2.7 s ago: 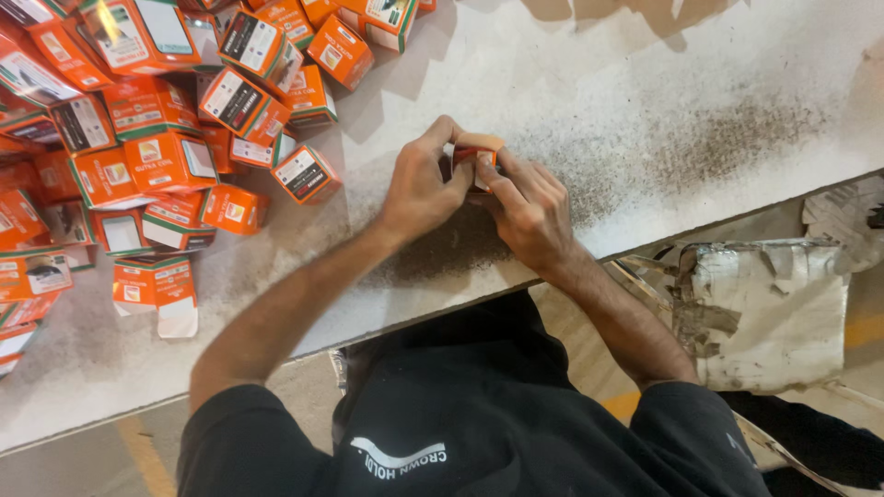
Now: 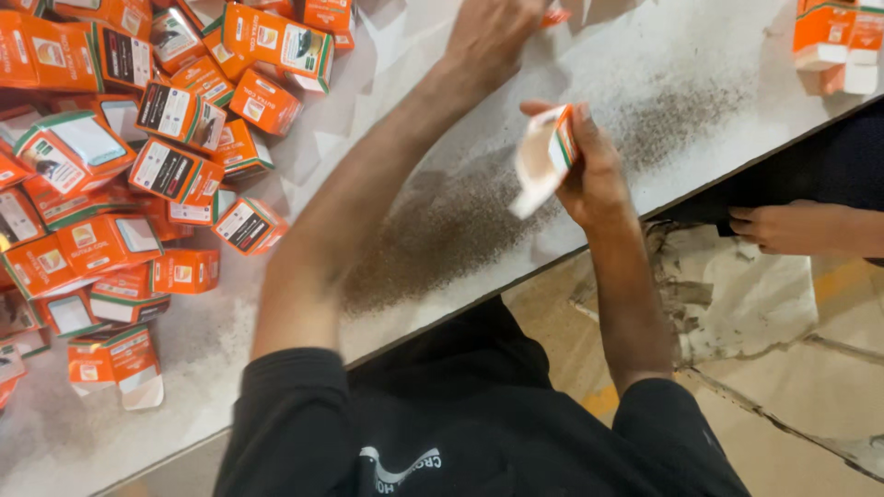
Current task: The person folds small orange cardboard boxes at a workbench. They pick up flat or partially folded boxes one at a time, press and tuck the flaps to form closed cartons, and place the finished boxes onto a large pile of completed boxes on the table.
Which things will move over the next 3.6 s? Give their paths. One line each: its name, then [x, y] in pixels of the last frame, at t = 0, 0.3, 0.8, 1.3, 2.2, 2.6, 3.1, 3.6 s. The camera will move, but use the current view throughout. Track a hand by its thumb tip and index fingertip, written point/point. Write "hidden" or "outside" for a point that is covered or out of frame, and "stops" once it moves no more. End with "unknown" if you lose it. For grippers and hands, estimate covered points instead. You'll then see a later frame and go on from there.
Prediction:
small orange carton: [547, 155] [478, 134] [441, 185] [441, 195] [437, 188] [430, 192] [422, 192] [425, 204]
orange plastic part packet: hidden [359, 105] [352, 167] [426, 199] [425, 184] [425, 184] hidden hidden
right hand: [577, 110]/[529, 108] [480, 166]/[489, 120] [425, 208]/[441, 142] [442, 211]/[441, 170] [422, 223]/[441, 166] [427, 215]/[436, 169] [430, 212]/[423, 180] [430, 208]/[431, 184]

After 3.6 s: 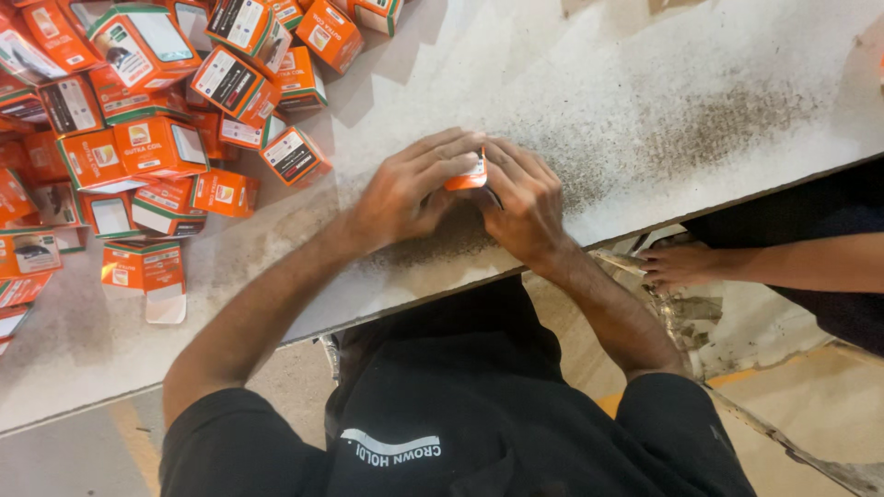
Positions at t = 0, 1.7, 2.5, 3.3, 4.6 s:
small orange carton: hidden hidden [517, 115] [493, 166] [483, 168]
orange plastic part packet: hidden hidden outside [478, 161] hidden
left hand: [460, 195]/[471, 156] [378, 45]/outside [528, 1]/outside [472, 173]/[483, 156] [470, 172]/[480, 146]
right hand: [468, 179]/[475, 153] outside [508, 155]/[521, 108] [478, 181]/[503, 142] [475, 181]/[487, 157]

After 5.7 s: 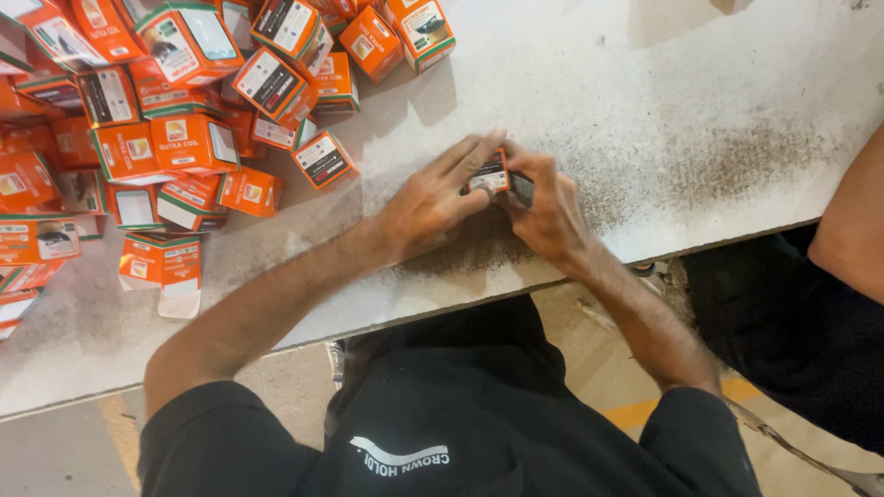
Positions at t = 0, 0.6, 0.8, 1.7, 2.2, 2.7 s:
small orange carton: hidden [500, 51] [562, 87] [506, 158] [498, 159] [478, 151]
orange plastic part packet: hidden hidden hidden [485, 180] [478, 158] [466, 144]
right hand: [490, 188]/[513, 152] [487, 63]/[486, 10] [553, 125]/[559, 67] [491, 185]/[489, 142] [477, 190]/[484, 134] [482, 183]/[493, 141]

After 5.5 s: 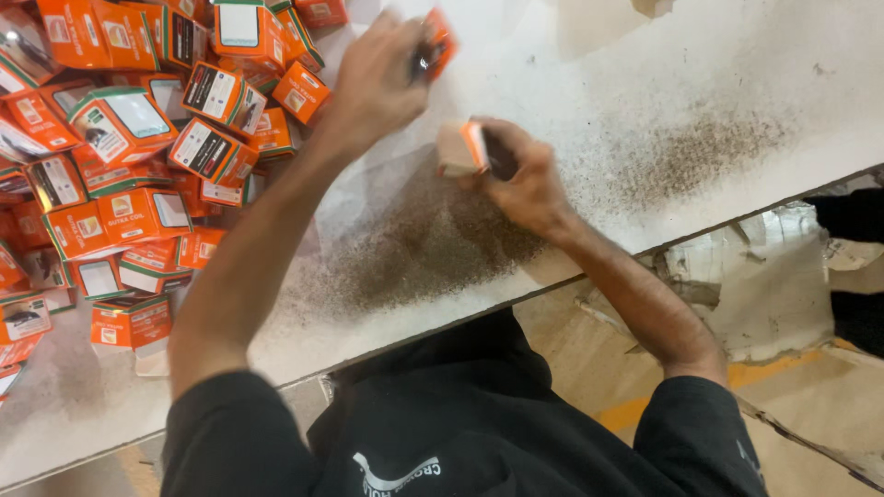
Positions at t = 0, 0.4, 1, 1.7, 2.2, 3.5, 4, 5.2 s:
small orange carton: [472, 149] [462, 178] [450, 181] [448, 181] [435, 174] [405, 186] [415, 199] [121, 344]
orange plastic part packet: [434, 47] [434, 188] [426, 177] [434, 158] [430, 163] [414, 190] hidden hidden
left hand: [439, 54]/[441, 32] [433, 208]/[422, 198] [417, 200]/[421, 161] [433, 190]/[441, 160] [432, 197]/[431, 157] [409, 149]/[402, 158] [414, 203]/[426, 174] [170, 160]/[135, 113]
right hand: [469, 180]/[472, 130] [459, 199]/[441, 149] [457, 196]/[446, 141] [455, 195]/[445, 143] [455, 196]/[449, 122] [438, 196]/[418, 167] [443, 200]/[445, 180] unknown

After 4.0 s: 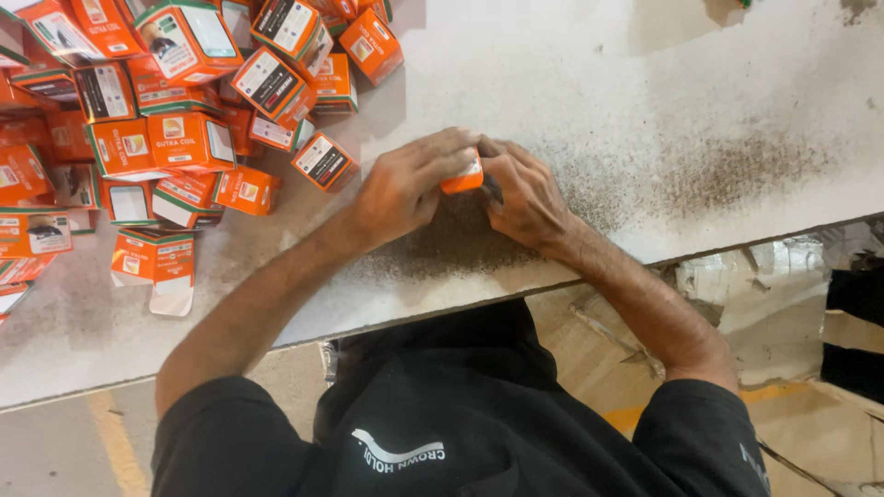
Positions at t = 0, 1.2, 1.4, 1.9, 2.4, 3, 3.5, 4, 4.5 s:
small orange carton: [464, 173] [163, 272] [68, 304] stops
small orange carton: hidden hidden hidden [522, 103] [507, 131] [505, 150] [493, 145] [483, 152] [478, 146]
left hand: [451, 179]/[470, 151] [217, 94]/[192, 37] [332, 96]/[321, 75] outside unknown

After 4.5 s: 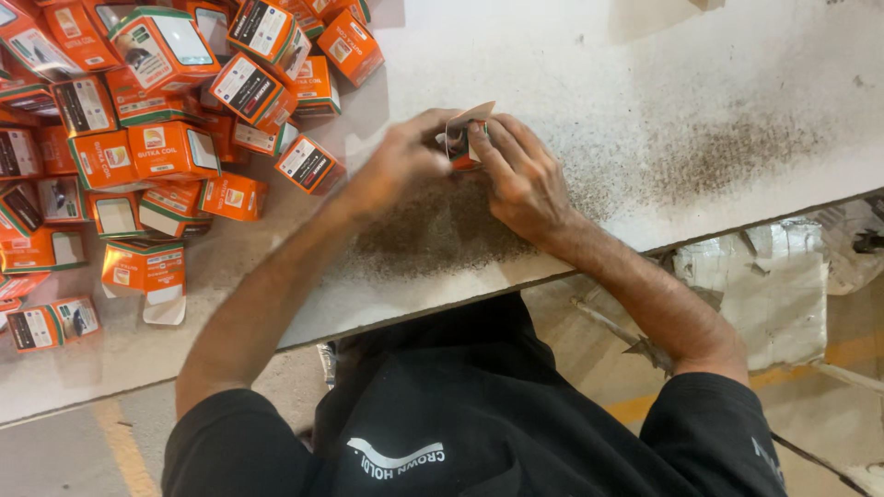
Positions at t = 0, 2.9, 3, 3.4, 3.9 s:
orange plastic part packet: hidden hidden [538, 11] [492, 147] [494, 145]
right hand: [486, 162]/[476, 126] [492, 159]/[505, 105] [492, 161]/[506, 115] [491, 166]/[491, 126] [493, 164]/[487, 109]

